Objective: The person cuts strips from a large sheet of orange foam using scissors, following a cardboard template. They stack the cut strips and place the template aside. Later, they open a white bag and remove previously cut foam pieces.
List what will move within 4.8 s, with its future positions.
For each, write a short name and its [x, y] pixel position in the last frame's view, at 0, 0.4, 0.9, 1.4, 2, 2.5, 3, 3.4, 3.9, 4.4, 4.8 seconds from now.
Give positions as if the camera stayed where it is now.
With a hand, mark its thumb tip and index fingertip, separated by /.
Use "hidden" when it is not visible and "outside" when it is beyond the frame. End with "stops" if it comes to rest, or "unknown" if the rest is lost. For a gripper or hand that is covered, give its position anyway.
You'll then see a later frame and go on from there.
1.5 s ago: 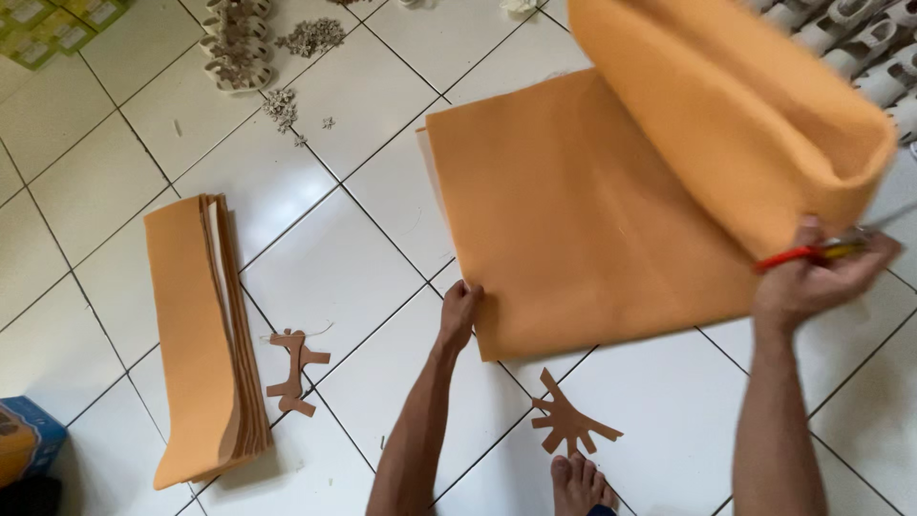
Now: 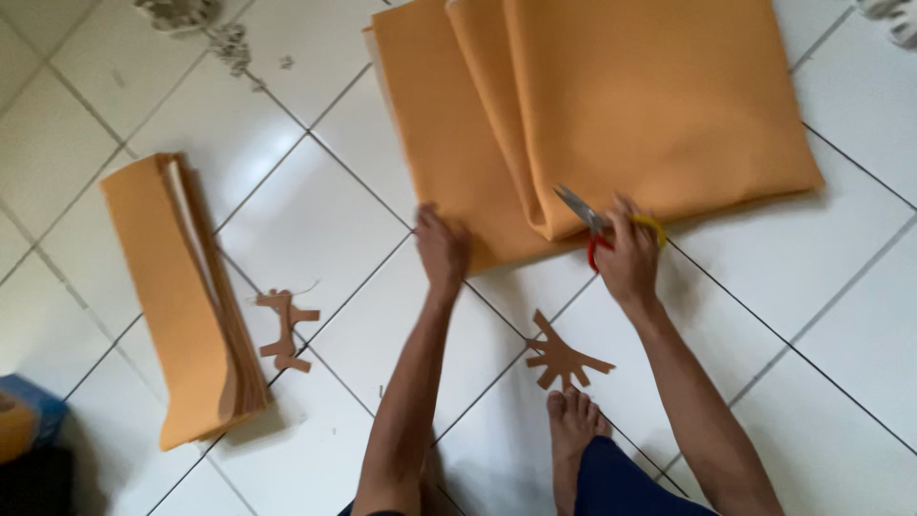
large folded orange foam sheet: [595, 115] [571, 108] stops
stack of orange foam strips: [183, 301] [183, 301] [188, 280] [189, 269] [178, 278] stops
red and yellow handled scissors: [609, 229] [575, 350] [566, 342] [557, 259] [513, 337] [574, 397] [484, 384] [470, 372] [460, 315] [425, 311] [372, 268]
brown star-shaped template: [562, 357] [562, 357] [574, 370] [532, 277] [490, 352] [535, 419] [480, 403] [462, 384] [442, 333] [430, 333] [392, 300]
white drawstring cloth bag: hidden hidden hidden hidden hidden outside hidden hidden hidden [620, 356] [426, 299]
left hand: [457, 222]/[436, 207] [382, 388]/[383, 369] [258, 362]/[213, 378] [274, 328]/[219, 357] [497, 333]/[494, 325] [567, 388]/[570, 380] [487, 345]/[494, 357] [460, 328]/[472, 339] [427, 270]/[437, 283] [423, 265]/[440, 274] [407, 213]/[430, 227]
right hand: [599, 238]/[608, 213] [567, 355]/[573, 335] [570, 346]/[571, 330] [558, 262]/[573, 250] [510, 327]/[520, 320] [560, 404]/[584, 368] [531, 387]/[529, 360] [576, 428]/[582, 411] [545, 430]/[556, 420] [582, 315]/[577, 327] [533, 148]/[530, 164]

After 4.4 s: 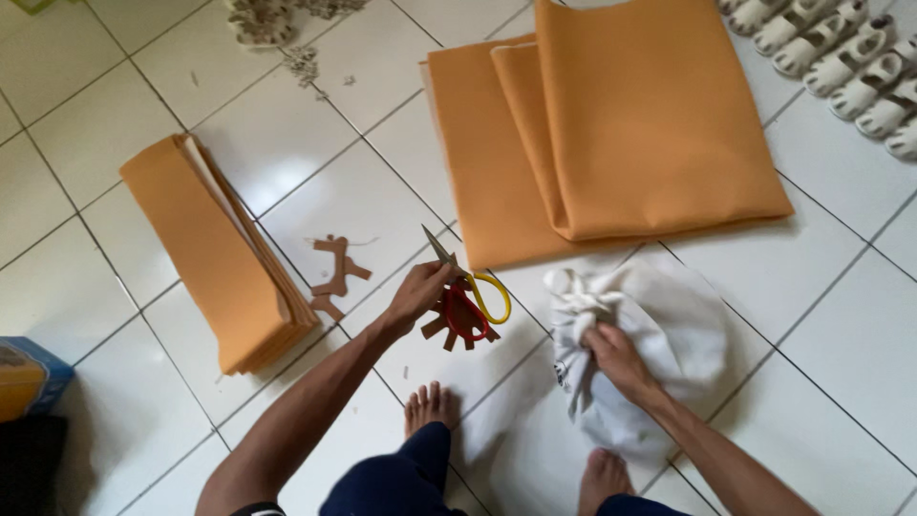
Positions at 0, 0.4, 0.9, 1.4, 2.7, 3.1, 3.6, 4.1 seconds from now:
large folded orange foam sheet: [602, 136] [602, 136] [602, 136] [602, 136] [602, 136] [602, 136] [602, 136] [562, 61]
red and yellow handled scissors: [467, 287] [431, 236] [387, 170] [412, 239] [419, 272] stops
brown star-shaped template: [458, 322] [436, 280] [415, 219] [420, 284] [354, 337] [368, 366] [348, 391] [331, 370]
brown U-shaped template: [337, 274] [337, 274] [337, 274] [337, 274] [349, 289] [415, 321] [425, 398] hidden
pale U-shaped template: hidden hidden hidden hidden hidden [380, 290] [372, 324] [372, 324]
white drawstring cloth bag: [638, 351] [493, 248] [430, 134] [454, 158] [541, 232] [527, 231] stops
left hand: [451, 265]/[463, 279] [448, 211]/[464, 228] [397, 157]/[418, 181] [416, 224]/[422, 246] [359, 306]/[345, 299] [374, 341]/[361, 344] [347, 353]/[337, 335] [468, 123]/[458, 144]
right hand: [590, 332]/[584, 345] [581, 145]/[572, 164] [448, 136]/[467, 149] [446, 200]/[453, 149] [484, 285]/[493, 264] [440, 323]/[445, 295] [554, 152]/[584, 136] [635, 123]/[645, 107]

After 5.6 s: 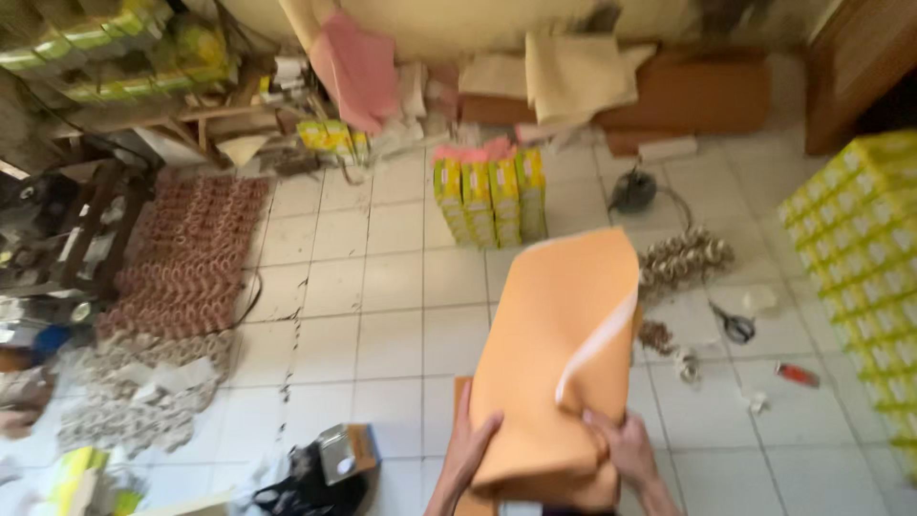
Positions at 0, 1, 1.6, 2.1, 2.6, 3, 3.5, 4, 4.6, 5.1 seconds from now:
large folded orange foam sheet: [556, 365] [443, 162] [522, 30] [516, 56] [516, 56] [516, 56] hidden hidden hidden hidden
left hand: [499, 418]/[474, 393] [379, 134]/[365, 126] [366, 173]/[364, 174] [367, 181]/[371, 181] [381, 210]/[395, 215] [414, 310]/[418, 317] [448, 424]/[454, 425] outside outside outside
right hand: [588, 411]/[587, 407] [439, 133]/[465, 126] outside [405, 151]/[413, 156] [397, 214]/[409, 221] [416, 317]/[429, 323] [443, 427]/[448, 434] outside outside outside

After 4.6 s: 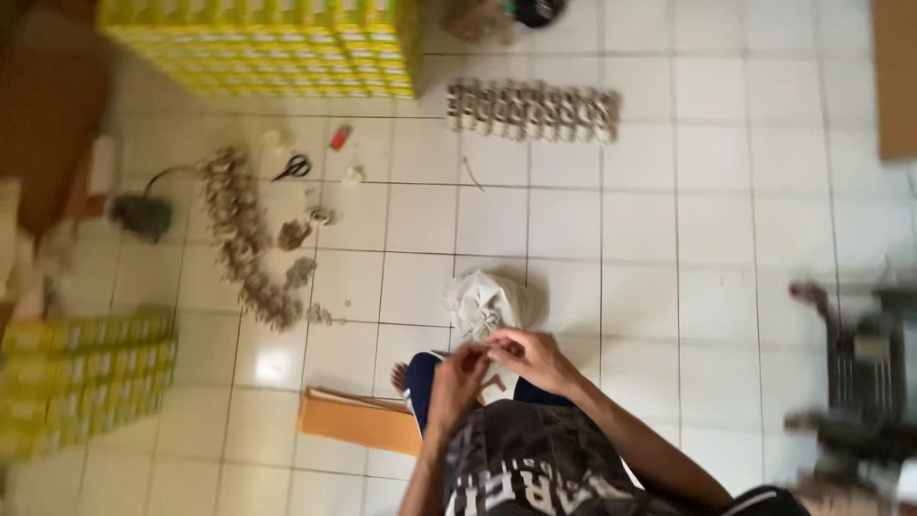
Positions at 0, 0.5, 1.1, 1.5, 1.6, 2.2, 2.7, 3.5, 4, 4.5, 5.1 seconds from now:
white drawstring cloth bag: [487, 304] [487, 304] [487, 304] [480, 299] [481, 300] [482, 288] [485, 289] [484, 289] [480, 277] stops
left hand: [486, 358]/[486, 354] [579, 383]/[567, 372] [547, 376]/[539, 374] [476, 322]/[468, 318] [478, 314]/[478, 315] [482, 310]/[470, 313] [539, 329]/[547, 346] [460, 327]/[451, 324] [480, 330]/[471, 329] [492, 300]/[485, 300] [470, 308]/[462, 308]
right hand: [493, 357]/[490, 345] [576, 360]/[569, 350] [531, 336]/[522, 327] [483, 326]/[464, 320] [479, 324]/[466, 317] [473, 253]/[465, 245] [517, 287]/[507, 285] [501, 285]/[489, 274] [496, 279]/[484, 273] [478, 273]/[468, 265] [474, 287]/[466, 284]

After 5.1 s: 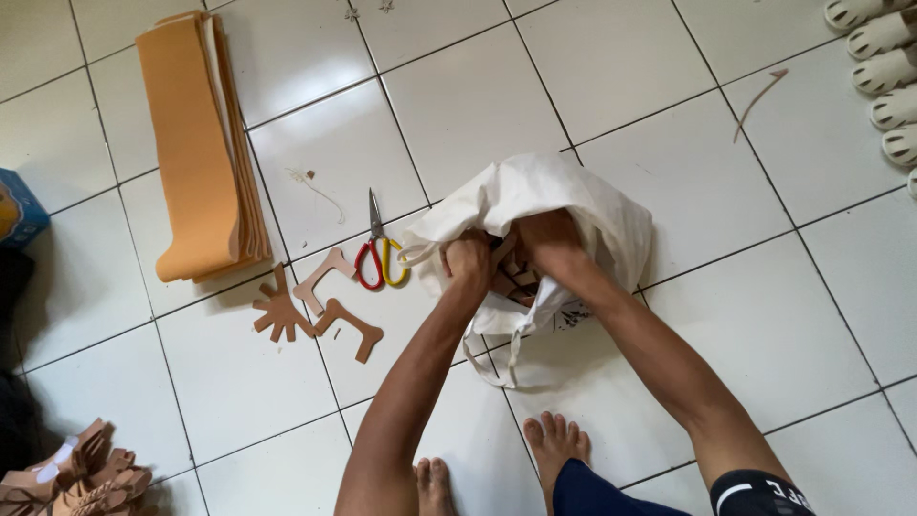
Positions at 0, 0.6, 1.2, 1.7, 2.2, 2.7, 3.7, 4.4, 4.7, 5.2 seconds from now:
red and yellow handled scissors: [378, 249] [378, 249] [378, 249] [378, 249] [378, 249] [379, 241] [400, 146] [612, 95] outside outside
white drawstring cloth bag: [533, 241] [536, 244] [518, 231] [532, 240] [526, 263] stops
red handled scissors with black blades: hidden hidden [541, 262] [496, 227] [664, 175] [681, 215] [674, 194] [647, 165] stops
left hand: [481, 256]/[475, 243] [507, 245]/[492, 244] [497, 239]/[536, 252] [482, 254]/[488, 238] [612, 256]/[582, 210] [407, 277]/[402, 280] [407, 135]/[383, 119] [587, 131]/[582, 102] [563, 215]/[545, 148] [521, 186]/[507, 170]
right hand: [520, 239]/[520, 223] [562, 219]/[566, 206] [608, 179]/[592, 190] [518, 274]/[518, 253] [642, 202]/[669, 171] [667, 236]/[699, 222] [613, 224]/[641, 192] [598, 97]/[592, 99] [679, 20]/[706, 28] [621, 247]/[630, 240]

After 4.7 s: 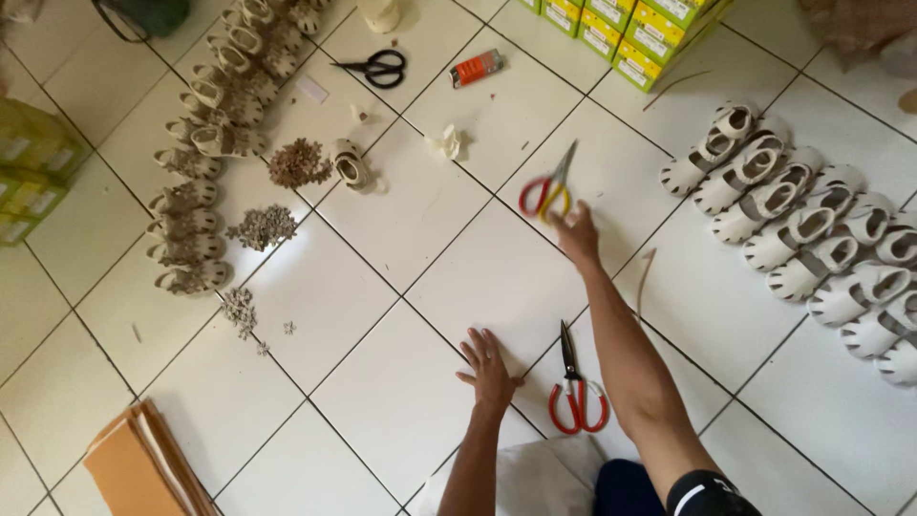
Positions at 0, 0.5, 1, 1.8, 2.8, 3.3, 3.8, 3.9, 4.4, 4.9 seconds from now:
red and yellow handled scissors: [550, 189] [568, 108] hidden hidden hidden hidden hidden hidden hidden hidden
white drawstring cloth bag: [530, 480] [530, 480] [508, 470] [508, 463] [529, 468] [520, 494] [524, 502] [519, 480] outside outside
left hand: [529, 381]/[485, 326] [479, 392]/[460, 373] [482, 462]/[474, 424] [495, 465]/[474, 439] outside outside [477, 502]/[464, 467] [446, 490]/[441, 457] [457, 486]/[446, 451] [455, 507]/[444, 481]
right hand: [544, 203]/[571, 190] [593, 418]/[598, 404] [535, 452]/[513, 414] [536, 485]/[505, 428] outside/[610, 509] [572, 481]/[577, 471] [512, 439]/[503, 429] [515, 408]/[506, 397] [562, 498]/[565, 482] [505, 466]/[492, 416]

